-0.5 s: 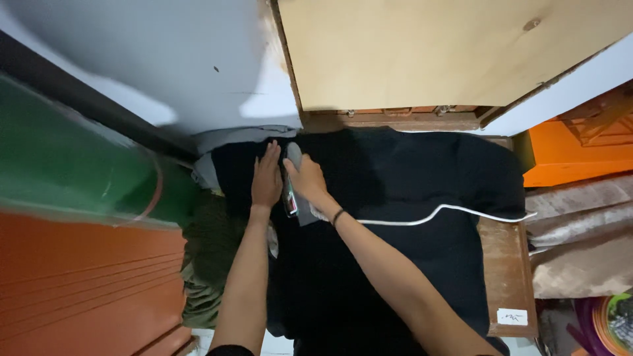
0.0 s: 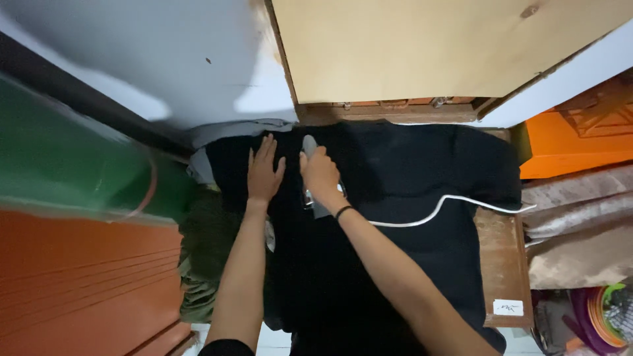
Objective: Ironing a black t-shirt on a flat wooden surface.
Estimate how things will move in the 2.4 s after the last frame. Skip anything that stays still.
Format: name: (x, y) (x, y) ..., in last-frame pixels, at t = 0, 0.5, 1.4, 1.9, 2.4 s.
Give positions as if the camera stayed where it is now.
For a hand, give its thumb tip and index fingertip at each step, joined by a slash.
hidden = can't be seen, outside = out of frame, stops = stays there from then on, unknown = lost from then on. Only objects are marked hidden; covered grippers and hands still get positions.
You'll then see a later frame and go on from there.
grey electric clothes iron: (318, 180) (408, 180) (426, 209) (406, 211) (441, 200)
left hand: (282, 157)/(274, 139) (288, 161)/(277, 144) (345, 191)/(331, 165) stops
right hand: (301, 154)/(318, 157) (401, 154)/(419, 159) (421, 181)/(436, 184) (402, 186)/(421, 187) (439, 171)/(455, 178)

